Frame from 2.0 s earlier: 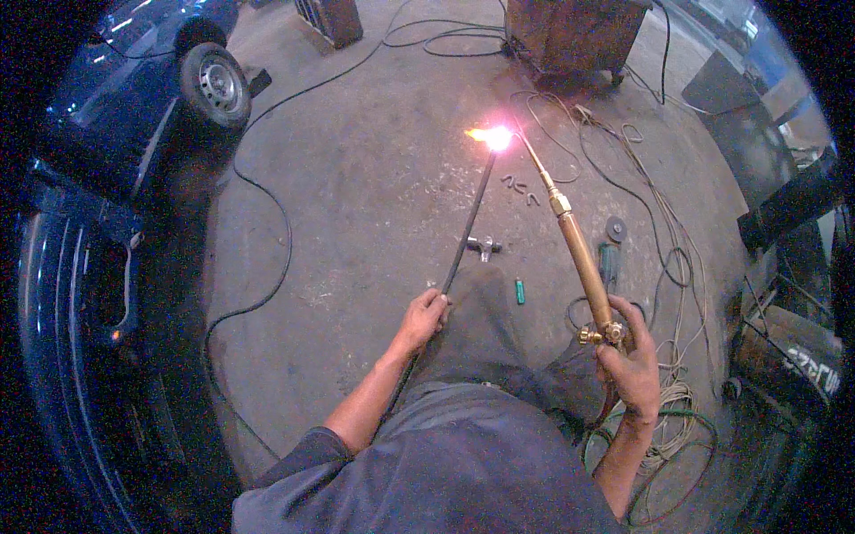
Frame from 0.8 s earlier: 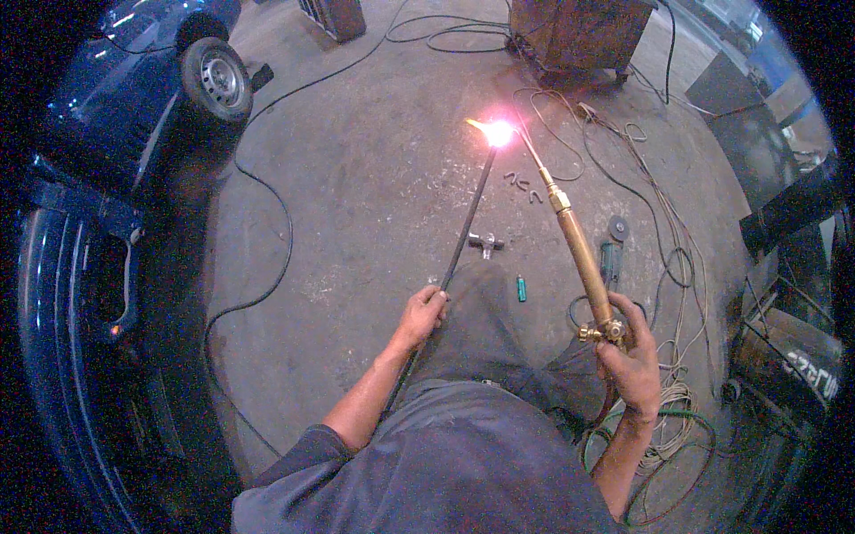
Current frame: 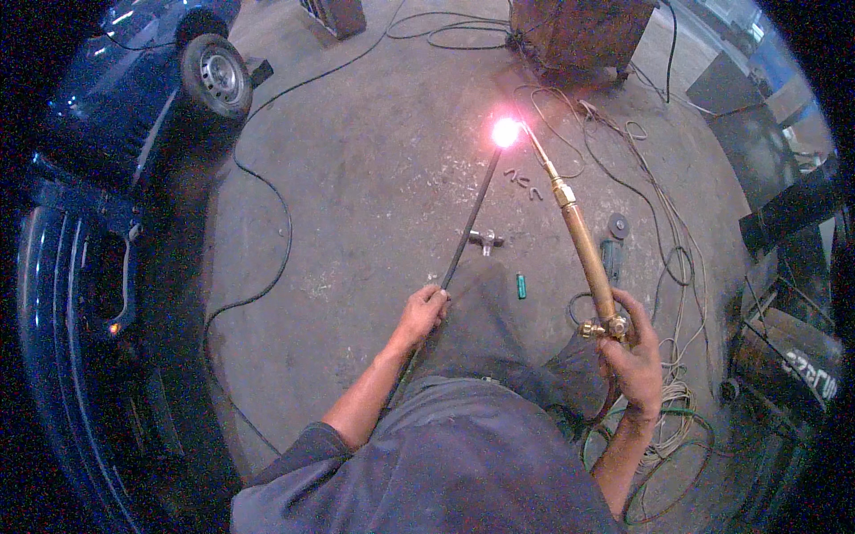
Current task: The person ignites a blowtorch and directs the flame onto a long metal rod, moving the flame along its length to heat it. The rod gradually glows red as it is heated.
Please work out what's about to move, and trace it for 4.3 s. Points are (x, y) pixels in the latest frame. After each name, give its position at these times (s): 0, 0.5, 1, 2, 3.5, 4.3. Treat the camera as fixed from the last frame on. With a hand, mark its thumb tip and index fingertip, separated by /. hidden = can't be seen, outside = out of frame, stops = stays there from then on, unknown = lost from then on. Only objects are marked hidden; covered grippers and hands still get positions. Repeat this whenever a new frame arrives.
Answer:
left hand: (444, 291)/(447, 301) (444, 288)/(445, 297) (444, 289)/(445, 294) (441, 287)/(443, 290) stops

